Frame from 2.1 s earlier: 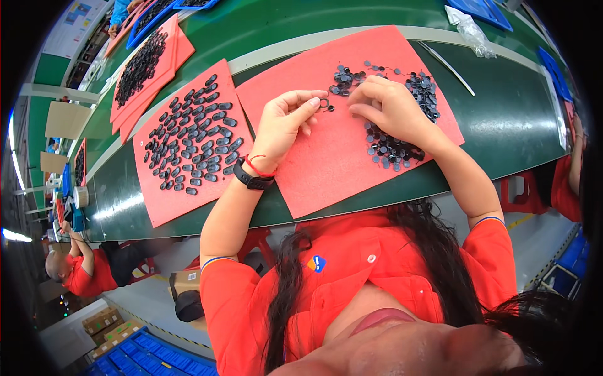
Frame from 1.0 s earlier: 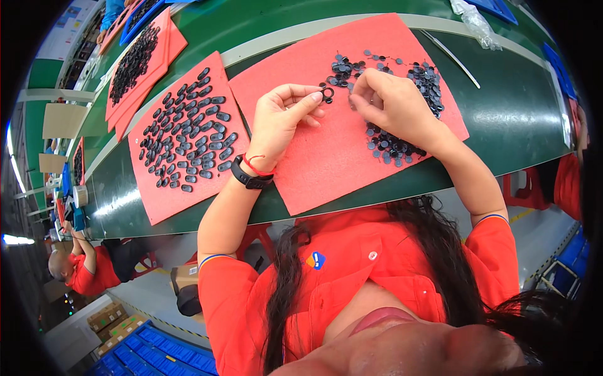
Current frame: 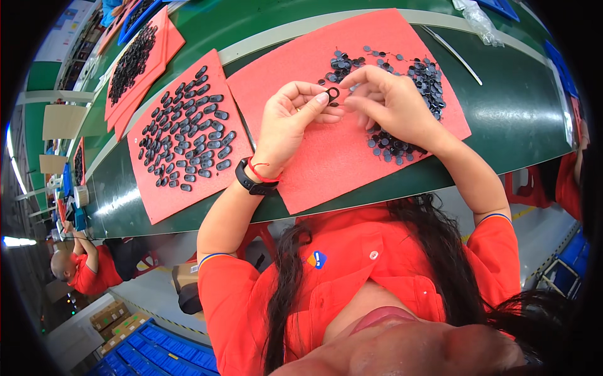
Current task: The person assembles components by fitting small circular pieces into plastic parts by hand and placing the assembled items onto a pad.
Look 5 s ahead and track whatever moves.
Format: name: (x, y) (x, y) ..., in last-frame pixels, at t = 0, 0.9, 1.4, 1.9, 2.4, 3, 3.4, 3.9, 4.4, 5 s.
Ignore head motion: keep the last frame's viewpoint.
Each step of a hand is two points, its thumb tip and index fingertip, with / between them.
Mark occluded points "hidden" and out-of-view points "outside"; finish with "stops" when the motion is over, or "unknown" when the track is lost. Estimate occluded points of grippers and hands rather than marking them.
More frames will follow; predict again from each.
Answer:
black oval plastic part: (331, 94) (335, 98) (336, 101) (338, 105) (338, 109) (340, 112) (342, 116) (342, 121) (342, 120) (342, 116)
left hand: (322, 95)/(327, 91) (326, 100)/(326, 95) (329, 104)/(332, 96) (332, 106)/(337, 98) (334, 108)/(338, 102) (334, 112)/(339, 103) (337, 116)/(341, 108) (338, 119)/(340, 114) (339, 119)/(340, 114) (338, 115)/(340, 107)
right hand: (354, 98)/(348, 92) (358, 91)/(348, 80) (352, 97)/(351, 95) (352, 102)/(355, 97) (350, 104)/(358, 100) (349, 104)/(352, 96) (350, 113)/(353, 115) (348, 117)/(354, 118) (350, 119)/(356, 119) (349, 113)/(354, 115)

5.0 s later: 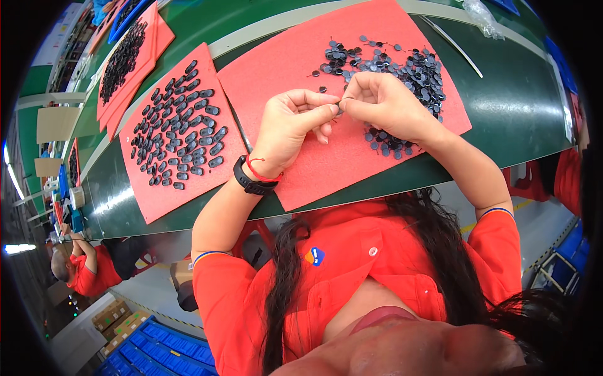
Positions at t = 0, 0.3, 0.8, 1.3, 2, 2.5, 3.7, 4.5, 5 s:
black oval plastic part: (338, 108) (338, 106) (328, 86) hidden hidden hidden hidden (168, 191) (168, 191)
left hand: (333, 107)/(336, 99) (333, 105)/(335, 98) (316, 84)/(320, 73) (156, 166)/(154, 162) (243, 113)/(236, 102) (325, 77)/(317, 62) (314, 88)/(312, 74) (328, 94)/(328, 84) (323, 83)/(323, 74)
right hand: (345, 105)/(350, 107) (342, 103)/(347, 105) (341, 103)/(346, 102) (356, 107)/(365, 106) (343, 104)/(339, 100) (338, 103)/(337, 96) (348, 85)/(346, 78) (345, 91)/(339, 79) (351, 82)/(345, 74)

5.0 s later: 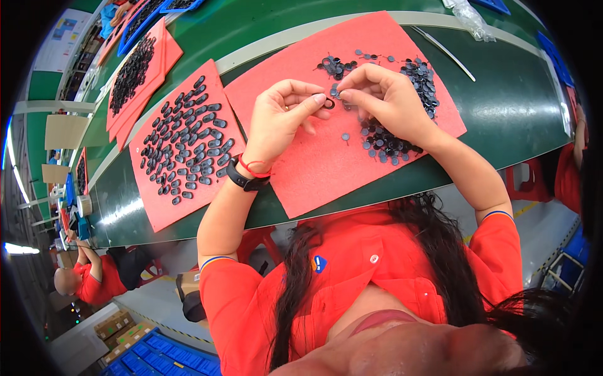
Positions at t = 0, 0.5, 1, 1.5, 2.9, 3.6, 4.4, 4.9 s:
black oval plastic part: (326, 102) (329, 102) (333, 102) (333, 105) (336, 114) (340, 118) (341, 117) (356, 109)
left hand: (322, 96)/(322, 87) (323, 97)/(324, 92) (326, 100)/(329, 94) (327, 105)/(330, 99) (332, 112)/(334, 107) (334, 116)/(336, 112) (335, 116)/(335, 111) (346, 110)/(345, 110)
right hand: (348, 94)/(343, 87) (345, 100)/(348, 95) (345, 100)/(354, 97) (346, 102)/(355, 99) (345, 112)/(348, 112) (346, 116)/(352, 117) (345, 114)/(351, 117) (354, 109)/(360, 111)

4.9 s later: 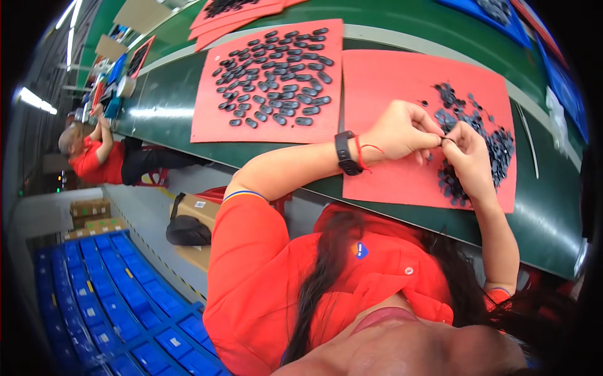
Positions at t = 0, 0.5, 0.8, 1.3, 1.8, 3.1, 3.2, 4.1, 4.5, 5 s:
black oval plastic part: (443, 140) (277, 104) (214, 102) stops
left hand: (440, 136)/(436, 136) (252, 75)/(253, 70) (208, 99)/(207, 99) outside outside outside outside (423, 70)/(417, 59) (426, 74)/(427, 69) (427, 80)/(426, 74)
right hand: (443, 139)/(447, 144) (436, 137)/(441, 133) (434, 138)/(436, 135) (438, 134)/(438, 129) (438, 134)/(440, 124) (446, 128)/(449, 123) (445, 129)/(449, 124) (453, 124)/(453, 118) (439, 131)/(438, 120) (452, 116)/(452, 109)

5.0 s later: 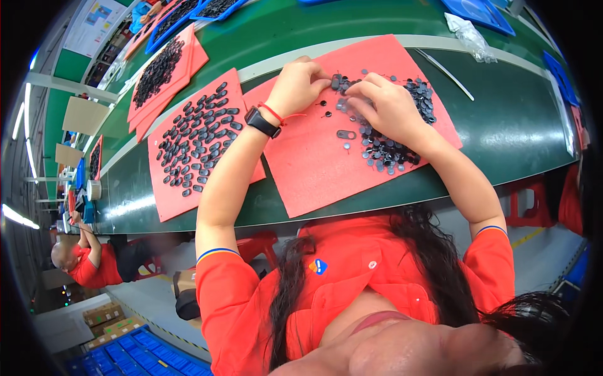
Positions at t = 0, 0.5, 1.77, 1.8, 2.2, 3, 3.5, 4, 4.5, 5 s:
black oval plastic part: (346, 134) (346, 134) (340, 116) (341, 116) (337, 116) (336, 121) (336, 121) (339, 124) (341, 129) (342, 124)
left hand: (327, 81)/(324, 77) (336, 111)/(339, 93) (343, 115)/(345, 111) (344, 115)/(346, 111) (340, 115)/(343, 110) (332, 122)/(336, 114) (333, 122)/(337, 114) (335, 124)/(339, 116) (344, 128)/(348, 123) (345, 123)/(346, 117)
right hand: (357, 100)/(354, 95) (349, 111)/(349, 104) (362, 110)/(360, 108) (362, 110)/(360, 107) (357, 112)/(358, 110) (350, 119)/(352, 114) (347, 118)/(352, 115) (348, 119)/(353, 112) (354, 125)/(356, 127) (356, 119)/(358, 121)

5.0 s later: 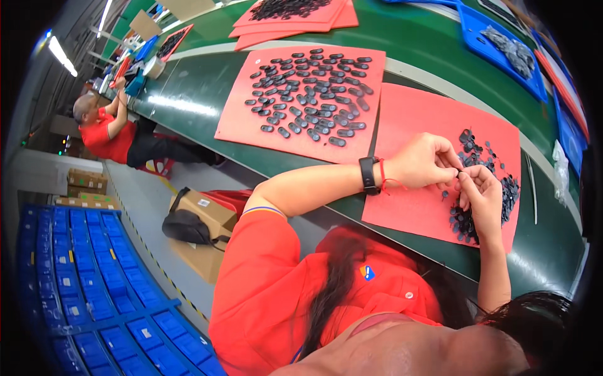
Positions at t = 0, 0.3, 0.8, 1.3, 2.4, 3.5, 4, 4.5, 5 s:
black oval plastic part: (459, 173) (463, 170) (458, 174) (453, 172) (449, 144) hidden hidden hidden hidden
small round disc with wire: (445, 194) (445, 194) (445, 194) (445, 194) (445, 194) hidden hidden (452, 175) (453, 170)
left hand: (455, 171)/(457, 167) (457, 171)/(460, 170) (454, 174)/(454, 173) (451, 168)/(452, 165) (441, 135)/(443, 130) (447, 140)/(451, 133) (459, 132)/(455, 121) (441, 166)/(438, 156) (444, 167)/(449, 159)
right hand: (463, 173)/(462, 176) (468, 170)/(465, 174) (462, 175)/(459, 177) (462, 171)/(459, 177) (460, 172)/(459, 170) (446, 194)/(450, 188) (445, 195)/(452, 191) (456, 177)/(458, 176) (458, 174)/(457, 168)

